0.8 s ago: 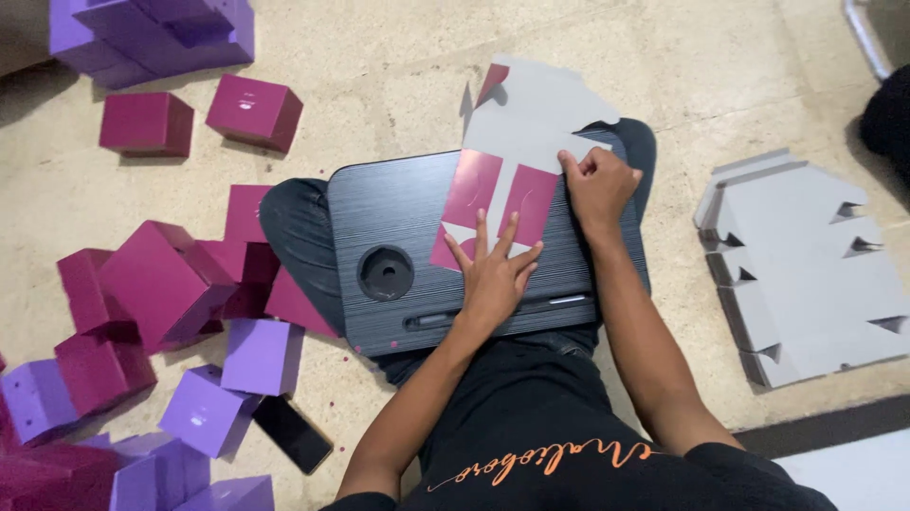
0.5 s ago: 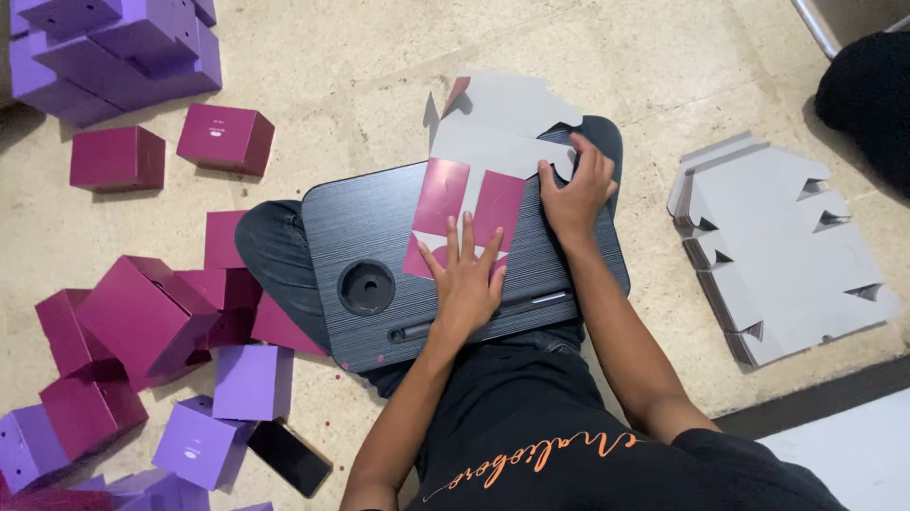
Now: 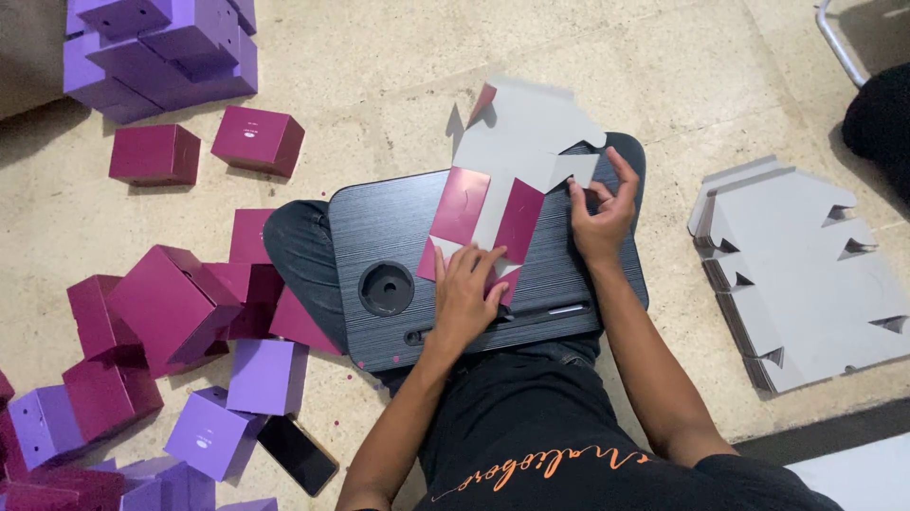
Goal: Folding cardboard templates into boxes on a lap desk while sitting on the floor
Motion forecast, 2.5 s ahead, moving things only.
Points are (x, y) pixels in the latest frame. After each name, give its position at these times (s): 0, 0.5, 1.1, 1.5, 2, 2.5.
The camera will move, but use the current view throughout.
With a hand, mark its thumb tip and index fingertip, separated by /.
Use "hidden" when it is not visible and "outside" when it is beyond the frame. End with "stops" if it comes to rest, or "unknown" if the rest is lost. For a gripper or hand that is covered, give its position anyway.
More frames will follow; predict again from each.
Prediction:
magenta and grey cardboard box template: (506, 173) (474, 190) (445, 219) (447, 241) stops
left hand: (506, 289)/(507, 250) (468, 277)/(493, 241) (391, 304)/(399, 274) (489, 299)/(489, 263) (485, 278)/(478, 251) (483, 274)/(476, 246)
right hand: (576, 185)/(618, 153) (562, 198)/(582, 161) (528, 248)/(505, 236) (508, 255)/(518, 251) (494, 264)/(494, 241) (487, 268)/(485, 242)

